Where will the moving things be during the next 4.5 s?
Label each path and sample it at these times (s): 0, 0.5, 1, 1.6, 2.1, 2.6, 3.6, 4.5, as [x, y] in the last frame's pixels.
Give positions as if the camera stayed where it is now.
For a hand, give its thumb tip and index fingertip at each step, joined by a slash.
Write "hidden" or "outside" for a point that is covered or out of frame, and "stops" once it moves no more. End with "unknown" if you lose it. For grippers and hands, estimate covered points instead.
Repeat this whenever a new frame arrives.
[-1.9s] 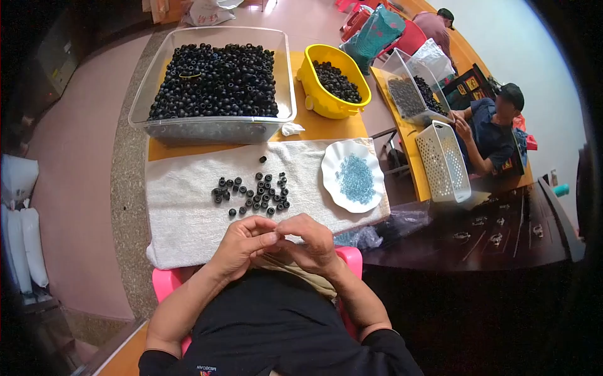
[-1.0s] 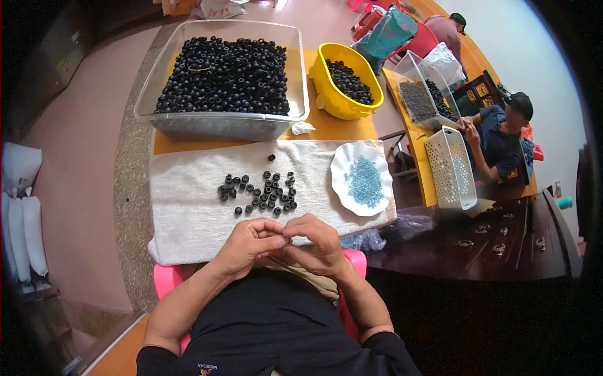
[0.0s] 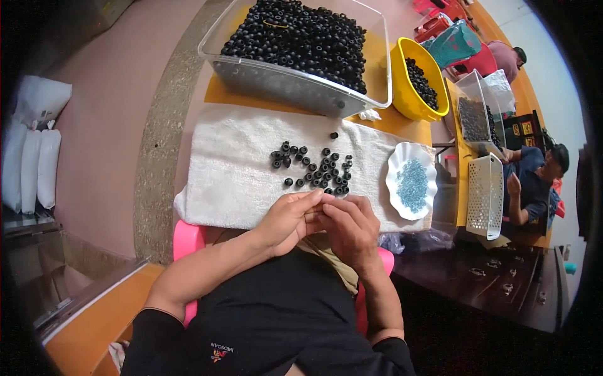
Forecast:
left hand: [317, 190]/[333, 201] [321, 192]/[337, 202] [329, 204]/[341, 204] [329, 226]/[326, 203] [329, 222]/[325, 200] [329, 225]/[324, 211] [329, 218]/[336, 211] [337, 223]/[341, 218]
right hand: [329, 217]/[330, 207] [330, 219]/[333, 202] [335, 215]/[343, 202] [329, 224]/[333, 207] [331, 224]/[335, 205] [329, 225]/[331, 210] [338, 216]/[335, 210] [343, 218]/[339, 212]

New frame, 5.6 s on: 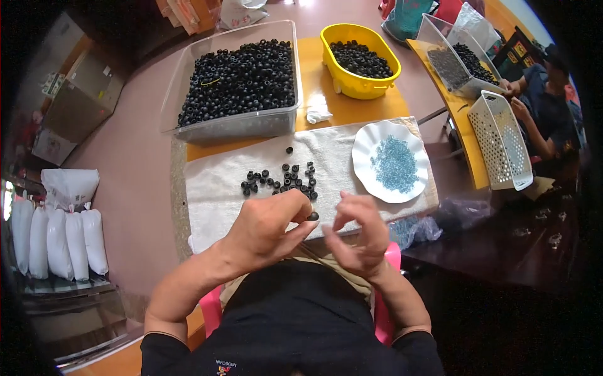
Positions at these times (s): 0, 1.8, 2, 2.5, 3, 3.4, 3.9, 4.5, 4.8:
black round plastic shell: [313, 216] [310, 243] [313, 239] [309, 233] [300, 234] [302, 236] [306, 235] [301, 221] [301, 222]
left hand: [309, 224]/[304, 214] [307, 245]/[297, 234] [312, 244]/[305, 236] [307, 236]/[300, 228] [299, 236]/[284, 232] [298, 239]/[281, 239] [303, 238]/[289, 238] [299, 225]/[300, 217] [298, 226]/[301, 217]
right hand: [332, 228]/[339, 204] [320, 247]/[321, 243] [319, 247]/[324, 242] [314, 240]/[307, 222] [310, 241]/[309, 229] [307, 243]/[316, 234] [313, 240]/[313, 230] [335, 190]/[339, 182] [358, 194]/[359, 187]

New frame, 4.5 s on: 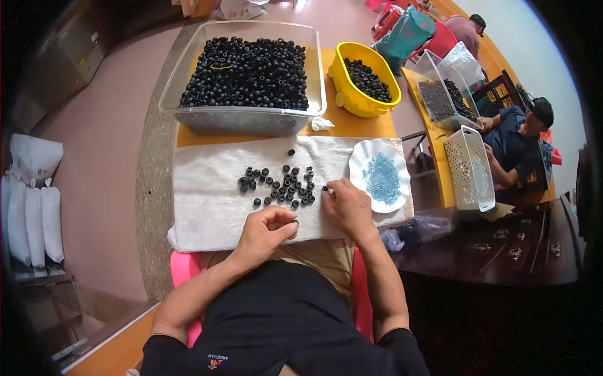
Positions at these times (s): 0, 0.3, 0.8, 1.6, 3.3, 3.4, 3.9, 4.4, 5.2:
right hand: [327, 195]/[331, 189] [349, 201]/[351, 195] [377, 190]/[378, 185] [368, 181]/[365, 178] [306, 235]/[303, 232] [305, 235]/[303, 232] [298, 240]/[297, 224] [328, 191]/[332, 186] [328, 199]/[329, 196]

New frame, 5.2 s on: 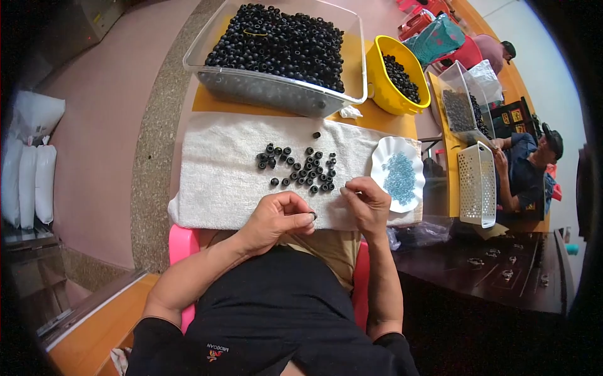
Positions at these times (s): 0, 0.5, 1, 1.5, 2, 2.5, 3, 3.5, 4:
small black plastic insert: [342, 190] [333, 204] [320, 219] [320, 223] [320, 214] hidden hidden hidden hidden
right hand: [346, 190]/[348, 186] [338, 207]/[333, 202] [325, 222]/[318, 217] [323, 222]/[316, 220] [320, 222]/[318, 210] [314, 223]/[324, 205] [316, 219]/[322, 203] [312, 218]/[319, 202] [313, 216]/[332, 191]

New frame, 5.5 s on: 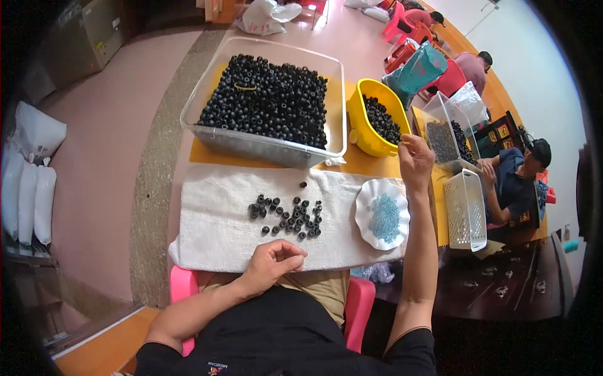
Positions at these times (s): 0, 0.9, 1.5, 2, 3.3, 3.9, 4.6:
black round plastic shell: [302, 184] [302, 184] [309, 185] [299, 251] hidden [301, 260] [302, 262]
right hand: [404, 144]/[405, 136] [327, 199]/[322, 192] [314, 190]/[312, 181] [302, 258]/[299, 244] [304, 272]/[307, 253] [298, 267]/[305, 255] [379, 212]/[379, 207]

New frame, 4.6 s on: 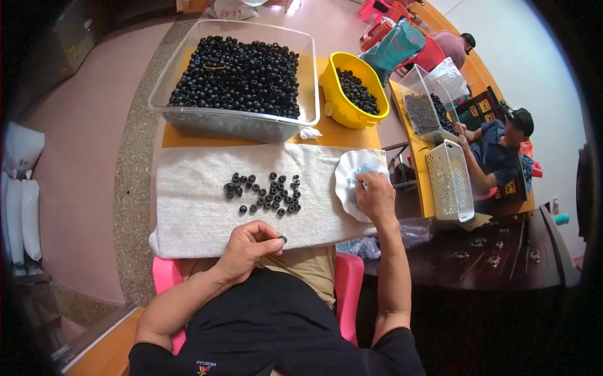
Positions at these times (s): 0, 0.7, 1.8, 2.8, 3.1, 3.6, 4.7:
right hand: [360, 184]/[359, 180] [357, 182]/[355, 176] [356, 184]/[357, 179] [363, 178]/[362, 174] [354, 183]/[354, 179] [356, 181]/[354, 174] [291, 241]/[288, 243]

